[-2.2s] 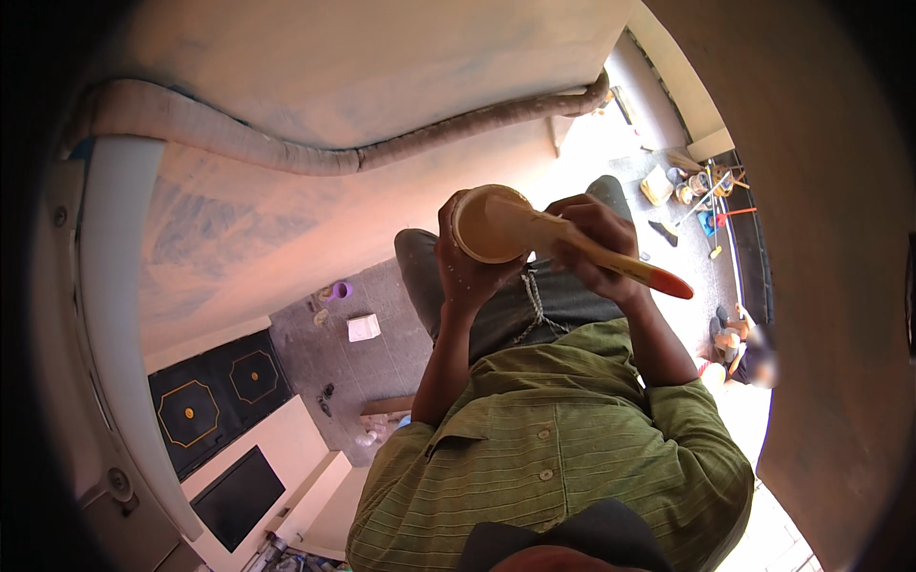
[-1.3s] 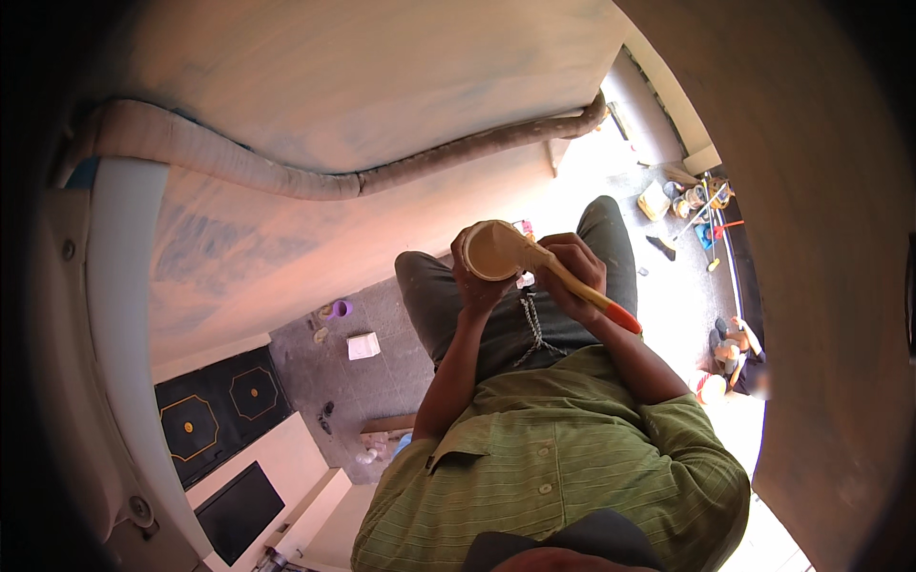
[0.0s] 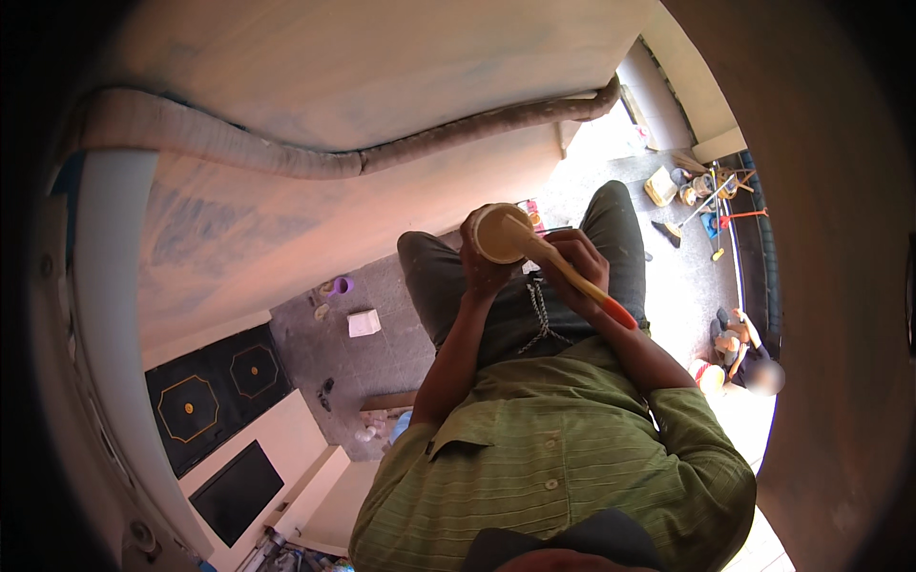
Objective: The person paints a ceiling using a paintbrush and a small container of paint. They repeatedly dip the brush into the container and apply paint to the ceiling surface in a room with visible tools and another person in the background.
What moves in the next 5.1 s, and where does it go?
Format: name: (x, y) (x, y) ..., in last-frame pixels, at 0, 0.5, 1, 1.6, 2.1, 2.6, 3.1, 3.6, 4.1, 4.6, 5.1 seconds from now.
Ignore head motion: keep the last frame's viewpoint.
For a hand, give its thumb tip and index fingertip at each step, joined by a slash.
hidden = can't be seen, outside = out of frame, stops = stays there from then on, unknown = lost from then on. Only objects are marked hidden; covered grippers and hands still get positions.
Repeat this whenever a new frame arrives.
wooden paintbrush with red tip: (555, 260) (563, 257) (570, 250) (535, 206) (343, 125) (291, 130) (619, 85) (310, 133) (421, 95) (632, 79) (531, 85)
small plastic paint container: (501, 233) (499, 233) (497, 232) (489, 230) (479, 235) (475, 247) (490, 233) (479, 250) (492, 237) (495, 236) (480, 241)
left hand: (535, 250)/(484, 209) (533, 245)/(482, 207) (530, 243)/(479, 207) (522, 239)/(470, 208) (520, 241)/(461, 211) (516, 244)/(464, 215) (522, 239)/(470, 213) (519, 250)/(473, 220) (525, 245)/(472, 217) (527, 243)/(476, 215) (514, 248)/(462, 224)
right hand: (543, 259)/(548, 247) (543, 257)/(551, 243) (557, 247)/(560, 233) (518, 203)/(526, 186) (317, 132)/(323, 114) (281, 133)/(285, 119) (605, 71)/(614, 73) (290, 139)/(295, 124) (396, 93)/(403, 73) (624, 63)/(631, 67) (507, 69)/(515, 58)

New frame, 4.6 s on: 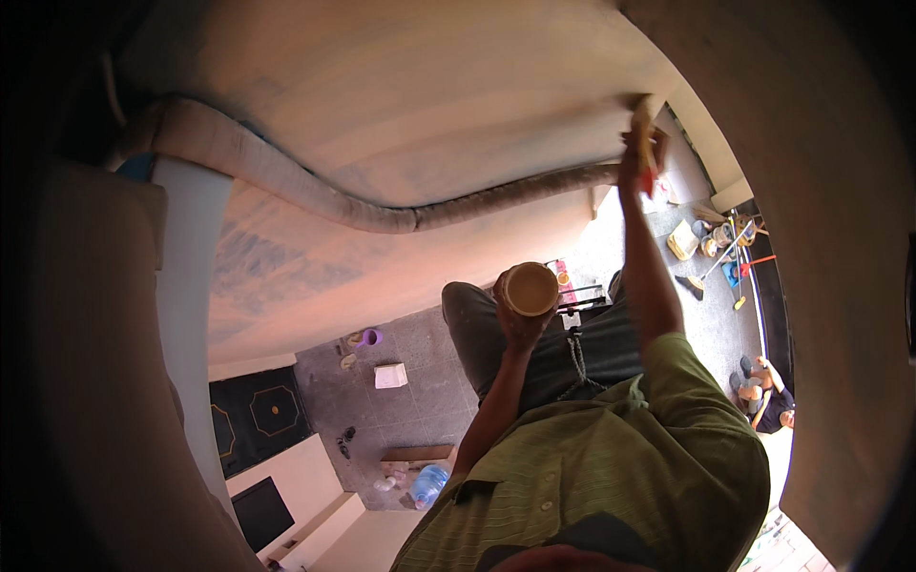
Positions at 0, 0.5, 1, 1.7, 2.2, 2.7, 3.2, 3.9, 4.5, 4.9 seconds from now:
wooden paintbrush with red tip: (644, 140) (558, 152) (545, 159) (621, 150) (465, 177) (504, 170) (612, 167) (564, 166) (513, 178) (538, 171)
right hand: (637, 126)/(643, 129) (538, 138)/(544, 128) (524, 153)/(539, 137) (604, 144)/(611, 132) (446, 177)/(447, 164) (487, 162)/(490, 141) (595, 159)/(606, 150) (551, 159)/(555, 146) (501, 168)/(513, 156) (521, 165)/(528, 148)

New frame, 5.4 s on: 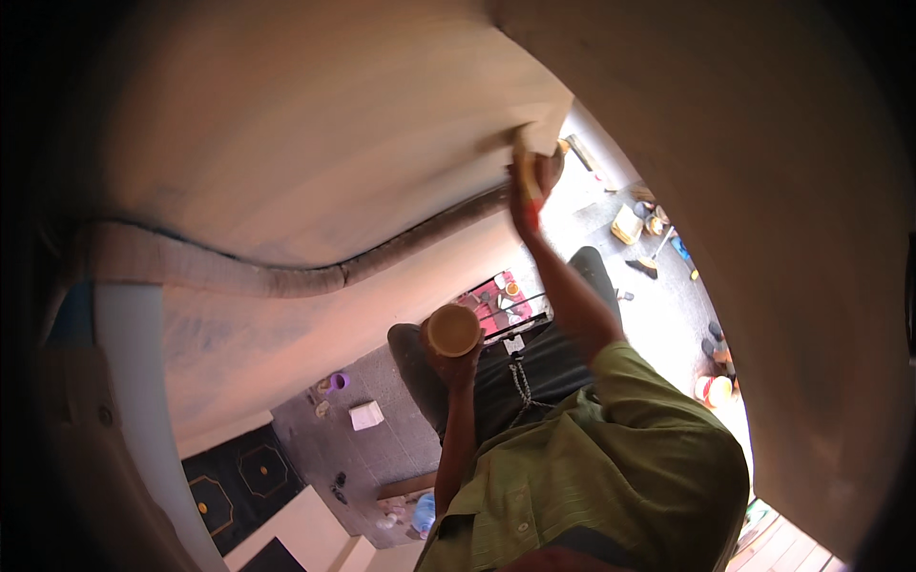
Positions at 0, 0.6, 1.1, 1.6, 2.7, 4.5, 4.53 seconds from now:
wooden paintbrush with red tip: (527, 173) (448, 206) (445, 208) (439, 218) (554, 182) (468, 213) (481, 208)
small plastic paint container: (452, 330) (386, 433) (372, 444) (375, 457) stops
left hand: (483, 331)/(433, 317) (410, 421)/(361, 432) (398, 430)/(347, 443) (395, 443)/(351, 458) (397, 437)/(350, 448) (407, 443)/(359, 454) (405, 441)/(357, 452)
right hand: (516, 163)/(525, 157) (430, 201)/(438, 184) (434, 216)/(439, 205) (423, 208)/(427, 193) (538, 178)/(546, 166) (455, 204)/(460, 199) (462, 201)/(468, 196)

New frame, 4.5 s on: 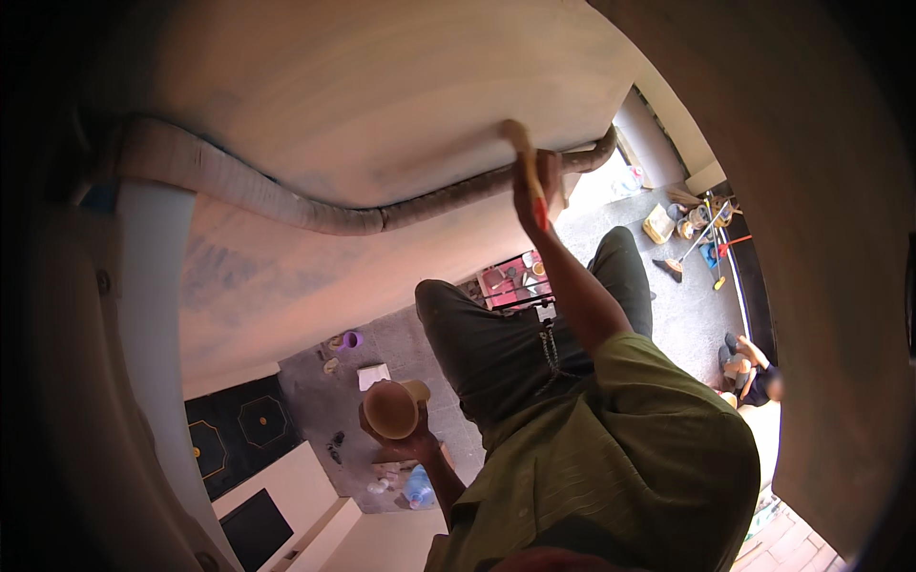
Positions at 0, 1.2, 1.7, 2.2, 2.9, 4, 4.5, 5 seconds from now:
wooden paintbrush with red tip: (531, 170) (506, 172) (472, 175) (516, 158) (487, 162) (463, 145) (592, 125) (335, 157)
small plastic paint container: (394, 408) (404, 398) (397, 406) (408, 395) (392, 409) (390, 392) (405, 362) (385, 395)
left hand: (422, 398)/(370, 404) (431, 391)/(377, 393) (426, 393)/(374, 395) (441, 387)/(383, 387) (418, 399)/(369, 405) (417, 384)/(364, 386) (434, 357)/(380, 352) (410, 387)/(362, 391)
right hand: (513, 161)/(519, 157) (494, 158)/(504, 152) (465, 159)/(472, 142) (503, 154)/(512, 145) (470, 150)/(479, 129) (444, 131)/(452, 116) (575, 115)/(583, 111) (322, 159)/(330, 146)

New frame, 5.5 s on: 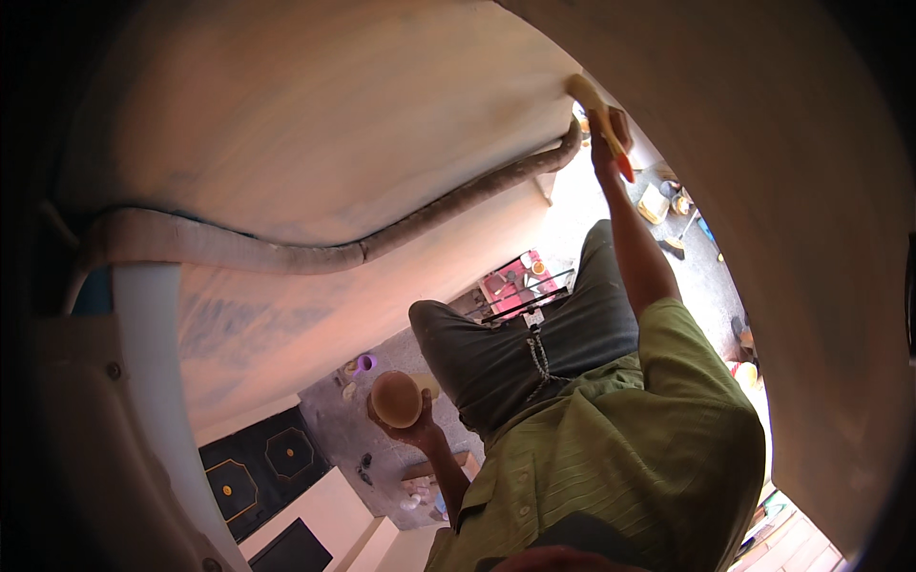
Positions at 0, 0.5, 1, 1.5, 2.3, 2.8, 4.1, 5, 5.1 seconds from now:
wooden paintbrush with red tip: (604, 122) (399, 231) (518, 177) (398, 257) (441, 213) (549, 175) (414, 239) (435, 229) (447, 224)
small plastic paint container: (399, 398) (405, 412) (399, 424) (403, 427) (408, 418) (405, 439) (394, 428) stops
left hand: (425, 391)/(375, 394) (432, 405)/(380, 413) (420, 414)/(377, 424) (426, 417)/(381, 426) (432, 406)/(383, 414) (424, 424)/(380, 436) (415, 417)/(369, 429) stops
right hand: (586, 112)/(594, 111) (381, 235)/(386, 222) (503, 173)/(505, 161) (394, 255)/(393, 238) (436, 207)/(443, 197) (541, 169)/(542, 159) (407, 227)/(410, 216) (435, 217)/(438, 209) (440, 220)/(439, 208)

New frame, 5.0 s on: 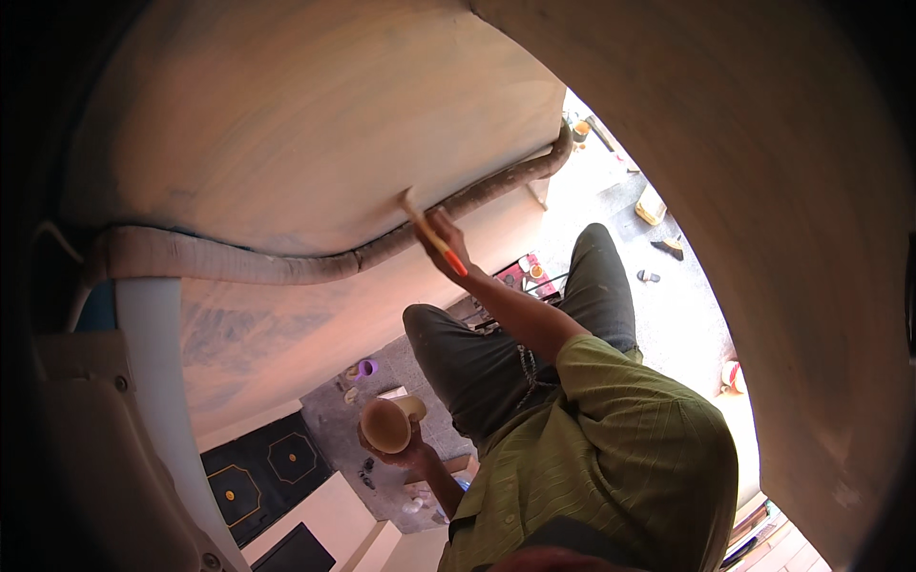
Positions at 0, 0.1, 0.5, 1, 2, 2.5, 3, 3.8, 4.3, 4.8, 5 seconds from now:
wooden paintbrush with red tip: (429, 233) (442, 228) (556, 156) (601, 142) (531, 148) (479, 180) (469, 171) (513, 208) (386, 249) (533, 175) (414, 248)
small plastic paint container: (389, 423) (384, 426) (388, 414) (381, 417) (381, 412) (381, 408) (390, 412) (392, 417) (392, 443) (391, 424) (388, 432)
left hand: (410, 410)/(363, 419) (406, 415)/(361, 425) (407, 406)/(364, 413) (402, 408)/(356, 418) (401, 402)/(357, 411) (400, 399)/(357, 408) (412, 399)/(365, 405) (418, 407)/(368, 414) (410, 431)/(368, 443) (410, 416)/(366, 425) (411, 420)/(365, 430)
right hand: (430, 221)/(432, 213) (435, 224)/(434, 212) (544, 155)/(548, 149) (576, 136)/(579, 135) (515, 151)/(518, 143) (497, 151)/(513, 131) (482, 142)/(498, 132) (497, 204)/(504, 204) (378, 245)/(380, 238) (519, 173)/(522, 172) (411, 239)/(415, 229)

